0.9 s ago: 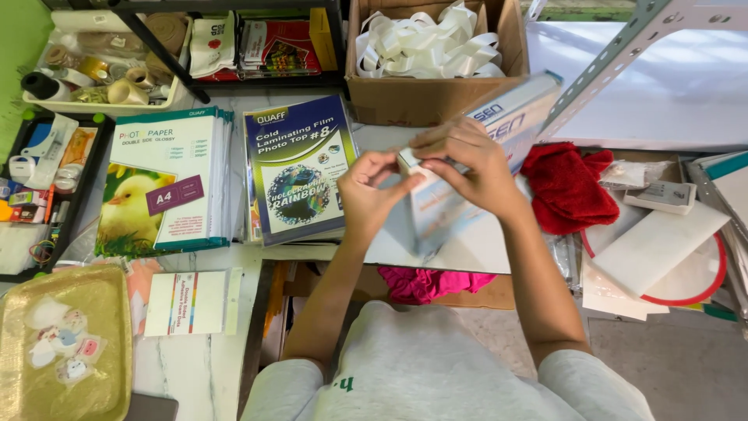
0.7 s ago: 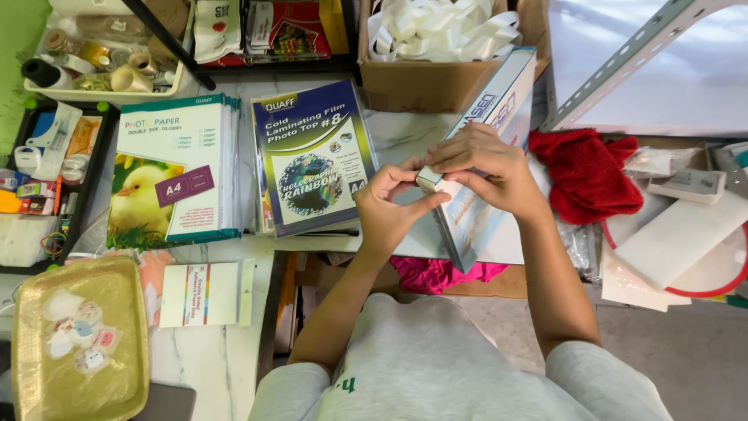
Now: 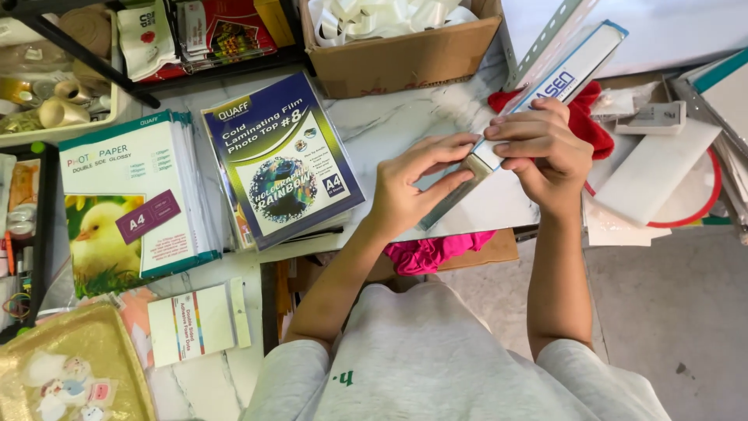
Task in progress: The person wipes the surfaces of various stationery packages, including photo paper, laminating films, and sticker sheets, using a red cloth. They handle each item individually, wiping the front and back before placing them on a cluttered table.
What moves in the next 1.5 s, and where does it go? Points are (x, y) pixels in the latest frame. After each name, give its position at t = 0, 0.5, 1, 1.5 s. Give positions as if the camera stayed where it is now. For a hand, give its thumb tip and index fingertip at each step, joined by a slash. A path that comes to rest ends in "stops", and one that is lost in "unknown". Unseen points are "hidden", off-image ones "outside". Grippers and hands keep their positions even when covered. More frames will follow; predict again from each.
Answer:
light blue and white Yasen laminating film box: (528, 119) (518, 127) (513, 124) (475, 121)
left hand: (466, 175)/(467, 147) (439, 181)/(439, 152) (460, 190)/(447, 135) (408, 143)/(404, 112)
right hand: (499, 161)/(504, 150) (463, 178)/(473, 162) (457, 180)/(477, 105) (505, 118)/(533, 69)

